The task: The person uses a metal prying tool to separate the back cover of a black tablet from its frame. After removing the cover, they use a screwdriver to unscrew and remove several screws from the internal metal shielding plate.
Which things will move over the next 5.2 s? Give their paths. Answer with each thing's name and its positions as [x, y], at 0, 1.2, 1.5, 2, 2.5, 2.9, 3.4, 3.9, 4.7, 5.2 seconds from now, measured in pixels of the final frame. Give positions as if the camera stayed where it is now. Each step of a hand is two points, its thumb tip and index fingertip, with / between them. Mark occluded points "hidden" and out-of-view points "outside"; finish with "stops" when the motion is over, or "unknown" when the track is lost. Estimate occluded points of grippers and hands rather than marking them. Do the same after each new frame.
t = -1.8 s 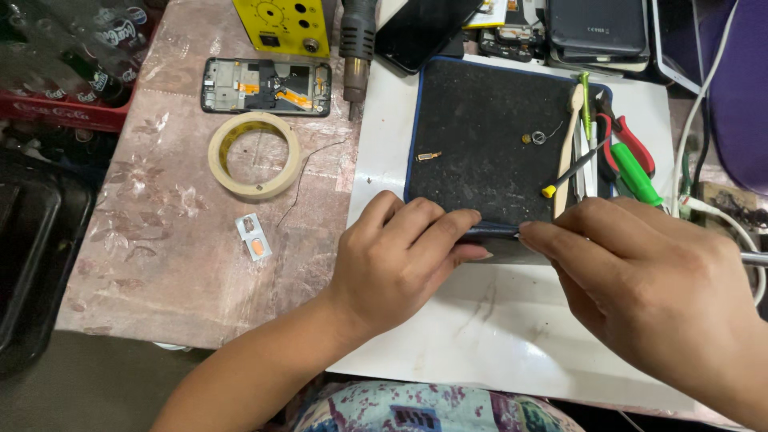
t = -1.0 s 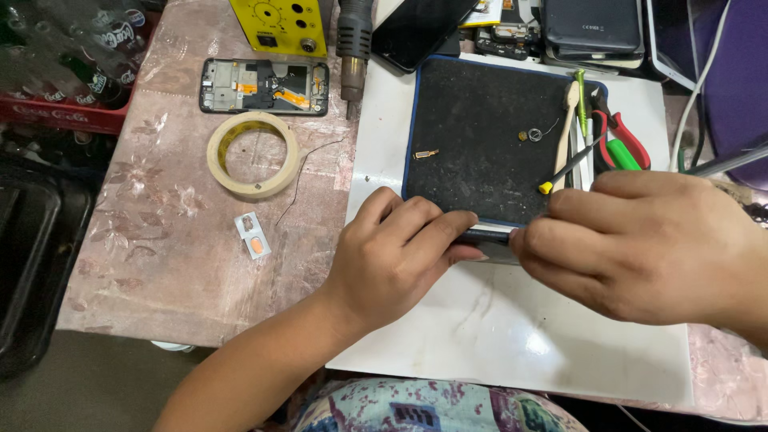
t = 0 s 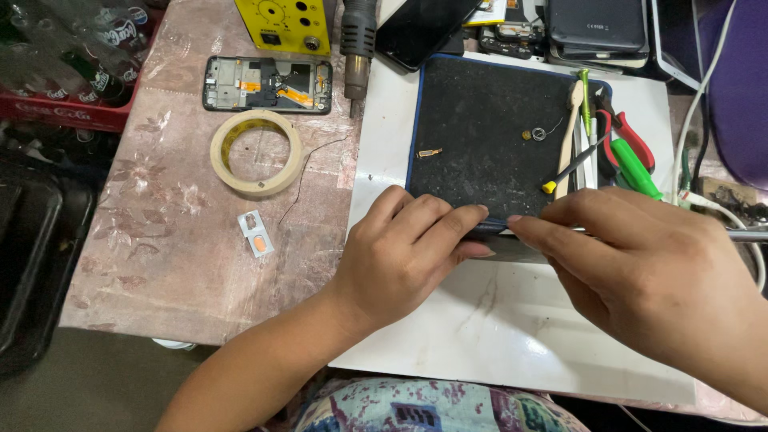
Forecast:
black tablet: [502, 240] [489, 244] [486, 245] [485, 246] [494, 241] [494, 239] [491, 239] [485, 239] [484, 241] [472, 235]
metal prying tool: [742, 235] [711, 185] [702, 173] [698, 184] [746, 220] [732, 233] [725, 229] [708, 197] [698, 221] [693, 239]
left hand: [484, 251]/[479, 212] [482, 260]/[479, 219] [484, 265]/[481, 222] [481, 266]/[481, 214] [458, 254]/[462, 225] [475, 257]/[479, 227] [474, 257]/[480, 230] [470, 256]/[483, 230] stops
right hand: [556, 252]/[522, 223] [545, 266]/[514, 236] [525, 273]/[520, 247] [528, 255]/[528, 244] [552, 242]/[531, 223] [529, 240]/[523, 224] [529, 253]/[521, 231] [544, 261]/[518, 235] [528, 254]/[495, 220] [519, 258]/[491, 226]

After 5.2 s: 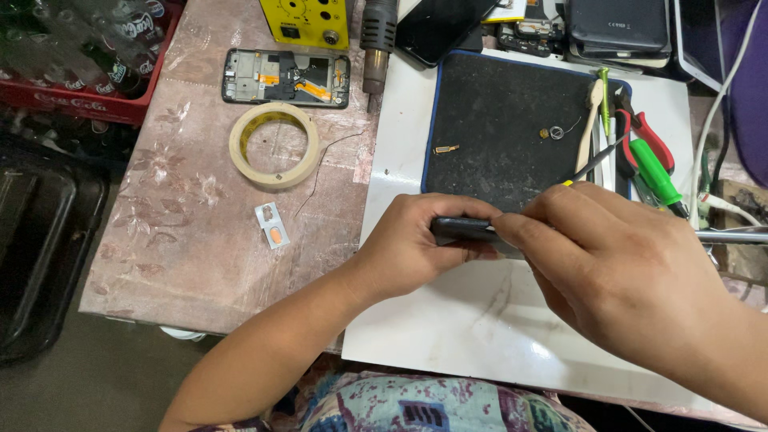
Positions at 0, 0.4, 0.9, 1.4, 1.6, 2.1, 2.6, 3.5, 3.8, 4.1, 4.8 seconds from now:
black tablet: [486, 232] [469, 231] [469, 224] [462, 228] [452, 228] [447, 239] [465, 217] [544, 221] [557, 226] [564, 229] [565, 235]
metal prying tool: [718, 238] [713, 200] [695, 165] [689, 212] [677, 214] [655, 134] [706, 185] [675, 182] [693, 202] [702, 207] [704, 212]
left hand: [480, 253]/[501, 226] [471, 251]/[501, 227] [472, 249]/[499, 224] [480, 252]/[501, 226] [479, 252]/[496, 219] [478, 260]/[486, 235] [504, 243]/[486, 201] [523, 235]/[526, 201] [531, 245]/[541, 203] [535, 254]/[548, 207] [536, 258]/[544, 216]
right hand: [535, 255]/[507, 222] [534, 263]/[502, 226] [537, 249]/[503, 217] [514, 246]/[480, 213] [514, 252]/[476, 219] [494, 277]/[497, 259] [513, 233]/[498, 200] [673, 201]/[674, 188] [691, 202]/[703, 202] [696, 225]/[709, 221] [730, 207]/[732, 226]

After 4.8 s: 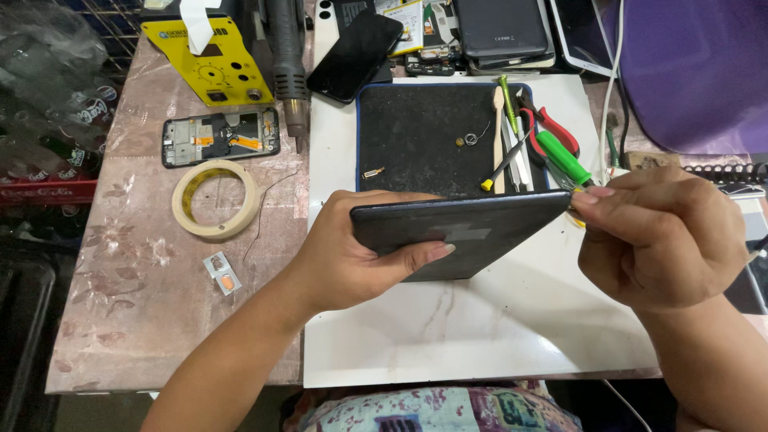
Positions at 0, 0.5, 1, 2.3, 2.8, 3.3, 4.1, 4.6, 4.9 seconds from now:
black tablet: [466, 233] [449, 220] [451, 221] [451, 219] [461, 234] [459, 231] [487, 228] [498, 241] [501, 239]
metal prying tool: [575, 192] [613, 162] [627, 199] [553, 173] [570, 201] [569, 200] hidden hidden outside
left hand: [445, 257]/[447, 219] [432, 243]/[431, 223] [434, 246]/[431, 223] [434, 246]/[430, 223] [439, 256]/[439, 227] [439, 255]/[442, 229] [464, 257]/[470, 210] [488, 262]/[512, 214] [489, 261]/[517, 216]
right hand: [594, 184]/[596, 200] [616, 170]/[619, 164] [567, 176]/[579, 174] [561, 183]/[563, 185] [586, 180]/[590, 183] [592, 177]/[593, 194] [641, 204]/[621, 192] [596, 225]/[570, 211] [588, 220]/[568, 212]

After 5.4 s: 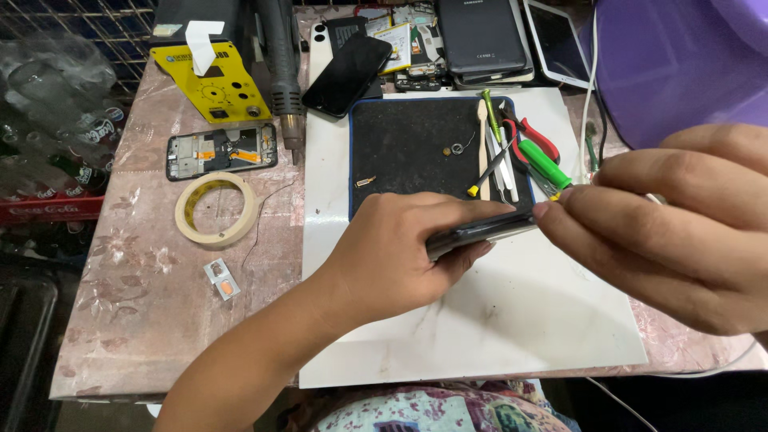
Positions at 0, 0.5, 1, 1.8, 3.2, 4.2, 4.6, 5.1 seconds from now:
black tablet: [486, 229] [488, 215] [451, 226] [414, 216] [415, 216] [420, 212] [444, 202] [471, 237]
metal prying tool: [654, 199] outside [527, 234] [495, 223] [497, 219] [510, 211] [546, 180] hidden
left hand: [487, 250]/[510, 211] [478, 240]/[498, 198] [443, 246]/[433, 220] [426, 233]/[395, 209] [433, 229]/[406, 208] [432, 224]/[402, 206] [446, 215]/[408, 210] [462, 341]/[491, 190]
right hand: [583, 220]/[539, 209] [561, 201]/[553, 177] [474, 237]/[489, 217] [496, 224]/[499, 207] [504, 223]/[501, 213] [528, 204]/[528, 197] [467, 198]/[520, 145] [484, 234]/[508, 186]

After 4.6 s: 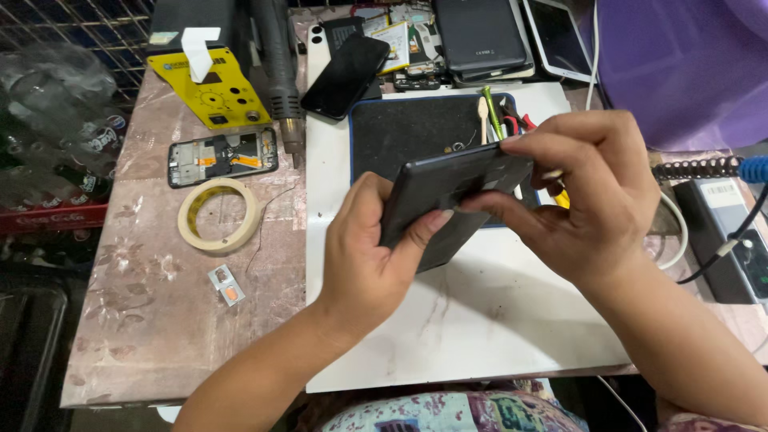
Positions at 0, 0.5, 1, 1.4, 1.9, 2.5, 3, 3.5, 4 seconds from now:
black tablet: [442, 202] [470, 237] [459, 237] [458, 241] [460, 235] [433, 237] [423, 153] [435, 169] [439, 173]
metal prying tool: [546, 176] hidden hidden hidden hidden hidden [547, 195] [506, 284] [504, 289]
left hand: [444, 215]/[405, 210] [463, 344]/[487, 190] [469, 351]/[467, 158] [461, 346]/[472, 145] [450, 322]/[460, 147] [494, 227]/[476, 117] [477, 156]/[397, 66] [486, 185]/[402, 88] [495, 180]/[399, 88]
right hand: [465, 196]/[518, 140] [483, 233]/[506, 184] [477, 235]/[503, 204] [473, 234]/[500, 201] [516, 225]/[507, 224] [505, 173]/[520, 111] [548, 179]/[537, 157] [489, 261]/[488, 247] [483, 265]/[486, 261]

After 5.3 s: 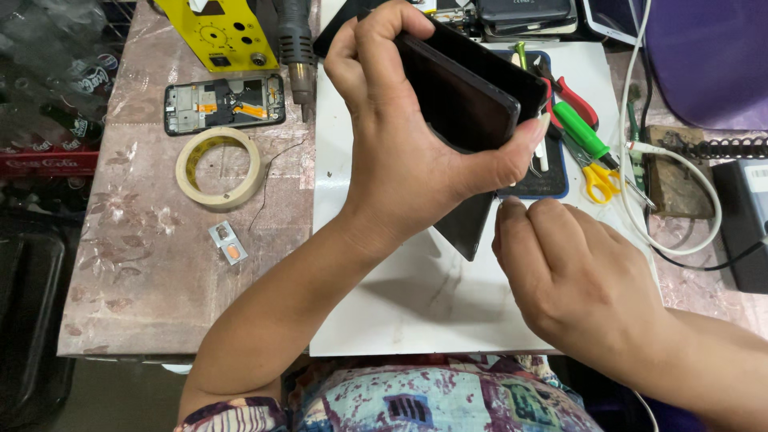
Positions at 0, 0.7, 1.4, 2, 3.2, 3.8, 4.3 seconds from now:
black tablet: [468, 126] [472, 124] [470, 124] [446, 111] stops
metal prying tool: [498, 202] [549, 316] [568, 320] [525, 264] [487, 199] [515, 253] [483, 217]
left hand: [537, 130]/[411, 32] [538, 126]/[411, 32] [537, 116]/[418, 28] [513, 106]/[396, 18] [512, 100]/[394, 16] [513, 97]/outside [515, 101]/[374, 4]
right hand: [513, 237]/[511, 209] [510, 231]/[507, 230] [503, 228]/[518, 219] [497, 229]/[492, 229] [508, 221]/[505, 208] [492, 238]/[491, 237] [487, 240]/[497, 233]

